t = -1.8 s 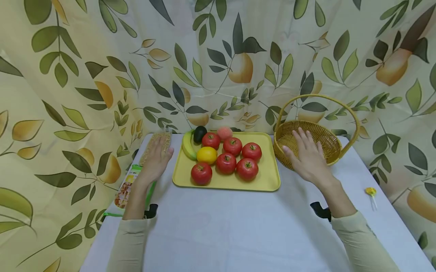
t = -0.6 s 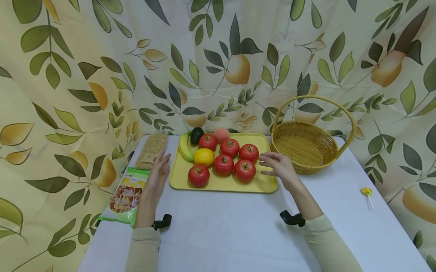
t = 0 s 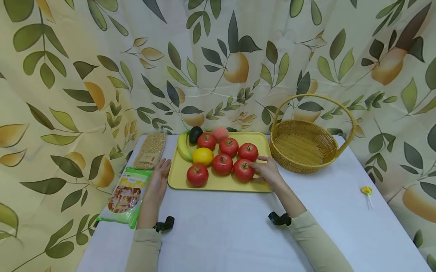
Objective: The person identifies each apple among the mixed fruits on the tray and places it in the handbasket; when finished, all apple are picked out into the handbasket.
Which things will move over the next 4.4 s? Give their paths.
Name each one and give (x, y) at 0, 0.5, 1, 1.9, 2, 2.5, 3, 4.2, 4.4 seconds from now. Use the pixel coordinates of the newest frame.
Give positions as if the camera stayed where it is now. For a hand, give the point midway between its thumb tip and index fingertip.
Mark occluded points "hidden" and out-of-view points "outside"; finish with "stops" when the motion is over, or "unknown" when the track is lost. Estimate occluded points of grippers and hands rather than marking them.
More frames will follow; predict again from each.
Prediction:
red apple: (243, 170) (245, 170) (245, 172) (263, 151) (267, 147) (274, 139) (285, 132) (290, 129) (290, 131)
right hand: (261, 159) (261, 161) (261, 162) (281, 143) (284, 140) (290, 132) (298, 126) (304, 123) (304, 125)

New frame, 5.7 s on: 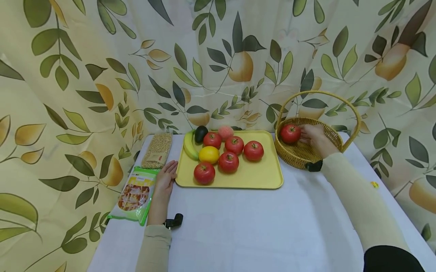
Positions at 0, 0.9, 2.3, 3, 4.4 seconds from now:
red apple: (253, 151) (253, 151) (254, 152) (254, 152) (259, 141)
right hand: (306, 127) (299, 124) (266, 144) (267, 145) (273, 134)

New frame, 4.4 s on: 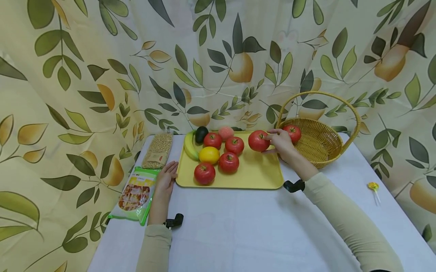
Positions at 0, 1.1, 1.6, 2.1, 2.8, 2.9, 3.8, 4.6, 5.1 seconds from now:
red apple: (259, 141) (282, 134) (291, 137) (291, 142) stops
right hand: (273, 134) (295, 126) (304, 130) (301, 136) (301, 137) (301, 137) (306, 134) (293, 131) (280, 132)

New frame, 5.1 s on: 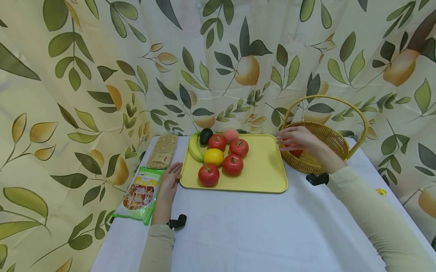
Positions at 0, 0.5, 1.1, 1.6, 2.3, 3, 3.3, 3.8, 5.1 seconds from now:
red apple: (238, 148) (238, 148) (238, 148) (238, 148) (236, 147) (238, 147) (240, 146) (244, 143) (264, 140)
right hand: (285, 135) (269, 137) (258, 142) (251, 141) (250, 141) (252, 140) (254, 138) (258, 135) (277, 132)

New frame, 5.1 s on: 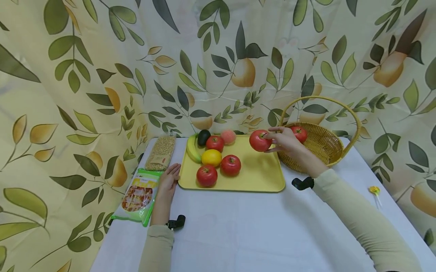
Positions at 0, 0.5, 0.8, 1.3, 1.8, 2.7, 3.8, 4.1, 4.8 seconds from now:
red apple: (260, 141) (271, 141) (278, 141) (290, 144) (300, 146) (304, 154) (298, 153) stops
right hand: (273, 133) (283, 134) (289, 134) (301, 136) (310, 138) (312, 147) (313, 140) (314, 135) (305, 131)

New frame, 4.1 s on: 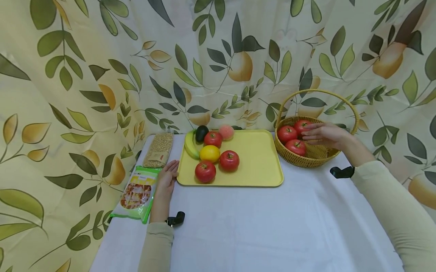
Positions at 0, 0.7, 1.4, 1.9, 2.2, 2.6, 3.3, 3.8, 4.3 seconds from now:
right hand: (313, 129) (303, 126) (283, 130) (268, 136) (259, 143) (251, 147) (244, 153) stops

